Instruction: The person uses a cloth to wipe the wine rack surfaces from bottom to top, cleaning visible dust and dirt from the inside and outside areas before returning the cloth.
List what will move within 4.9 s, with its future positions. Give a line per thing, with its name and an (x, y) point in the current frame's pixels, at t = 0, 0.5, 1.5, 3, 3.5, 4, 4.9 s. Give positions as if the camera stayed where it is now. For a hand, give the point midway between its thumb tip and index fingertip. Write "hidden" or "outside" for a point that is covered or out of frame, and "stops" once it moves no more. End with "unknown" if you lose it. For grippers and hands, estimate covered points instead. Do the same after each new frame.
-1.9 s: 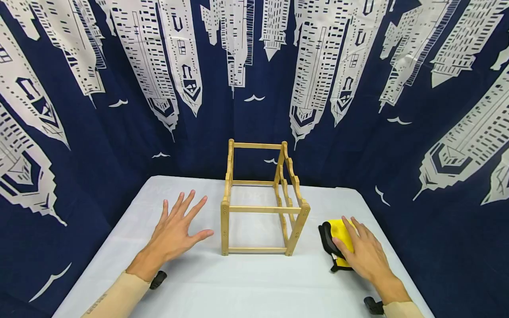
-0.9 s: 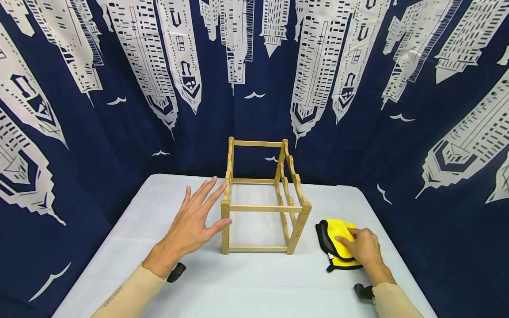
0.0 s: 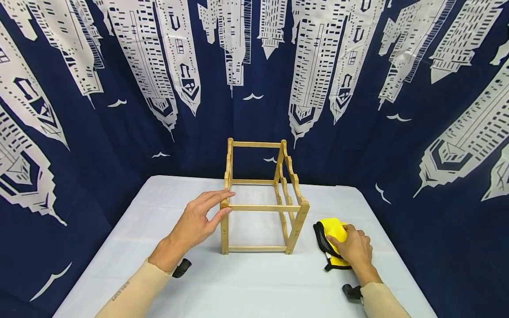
yellow cloth with black trim: (333, 242) (329, 240) (309, 240) (239, 262) (248, 263) (274, 263) (264, 256)
right hand: (343, 231) (337, 230) (324, 235) (238, 252) (250, 255) (278, 254) (267, 249)

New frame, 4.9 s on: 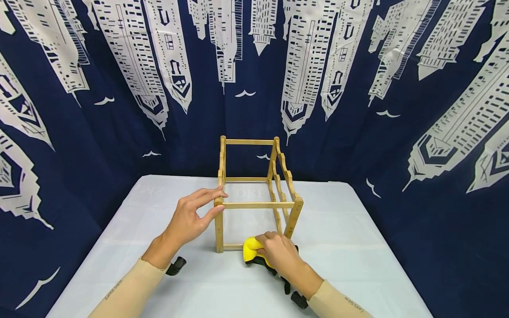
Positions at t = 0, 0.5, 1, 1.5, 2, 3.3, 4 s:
yellow cloth with black trim: (258, 254) (232, 254) (236, 252) (234, 243) (225, 236) (223, 234) (236, 229)
right hand: (261, 246) (235, 245) (238, 242) (239, 233) (232, 225) (230, 222) (247, 221)

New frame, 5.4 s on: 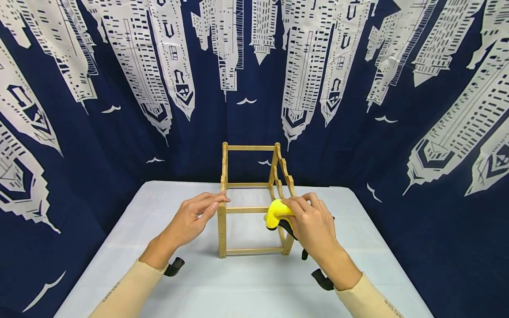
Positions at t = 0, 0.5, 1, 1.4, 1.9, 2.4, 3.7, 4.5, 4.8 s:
wooden wine rack: (256, 200) (256, 200) (257, 200) (257, 199) (255, 199) (255, 197) (240, 196) stops
yellow cloth with black trim: (283, 217) (254, 217) (245, 217) (292, 215) (322, 224) (321, 231) (287, 239) (260, 243) (259, 248)
left hand: (229, 202) (230, 200) (232, 202) (237, 209) (236, 207) (297, 208) (263, 210) stops
right hand: (290, 210) (260, 210) (252, 208) (303, 202) (337, 210) (333, 219) (295, 226) (267, 230) (266, 238)

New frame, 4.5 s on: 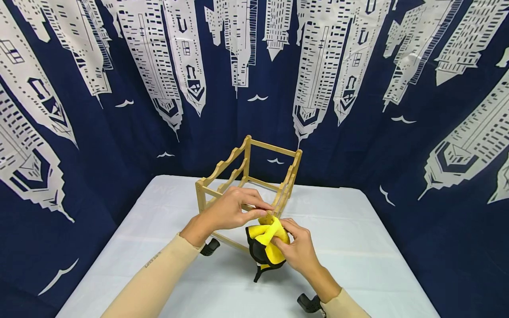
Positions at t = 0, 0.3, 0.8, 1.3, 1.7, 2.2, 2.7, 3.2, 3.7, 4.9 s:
wooden wine rack: (250, 195) (250, 195) (249, 196) (249, 195) (249, 194) (250, 194) (249, 194) (250, 196) (252, 198) (270, 199)
yellow cloth with black trim: (268, 243) (267, 248) (262, 264) (263, 262) (263, 257) (266, 234) (284, 230) (316, 223) (317, 227) (307, 233)
left hand: (274, 213) (274, 213) (275, 213) (274, 212) (273, 211) (272, 206) (275, 204) (280, 211) (275, 215) (245, 210)
right hand: (275, 230) (273, 237) (272, 258) (270, 256) (272, 250) (279, 225) (298, 221) (332, 216) (332, 221) (320, 226)

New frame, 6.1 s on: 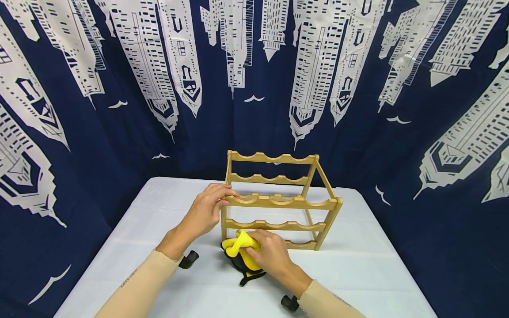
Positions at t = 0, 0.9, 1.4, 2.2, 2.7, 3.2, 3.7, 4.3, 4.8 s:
yellow cloth with black trim: (244, 253) (231, 254) (234, 255) (252, 257) (266, 255) (263, 255) (268, 257) (280, 257) (294, 256)
right hand: (250, 241) (234, 243) (239, 245) (258, 245) (271, 243) (267, 241) (272, 242) (284, 241) (299, 240)

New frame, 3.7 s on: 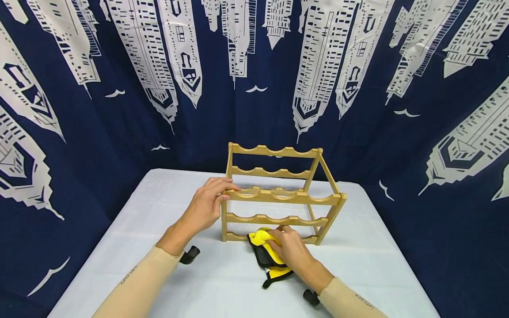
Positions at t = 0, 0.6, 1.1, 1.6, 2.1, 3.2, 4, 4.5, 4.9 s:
yellow cloth with black trim: (269, 252) (281, 252) (295, 251) (307, 253) (266, 251) (237, 256) (258, 253) (284, 253) (309, 252)
right hand: (273, 238) (285, 237) (301, 235) (312, 236) (270, 239) (236, 249) (260, 244) (286, 243) (312, 244)

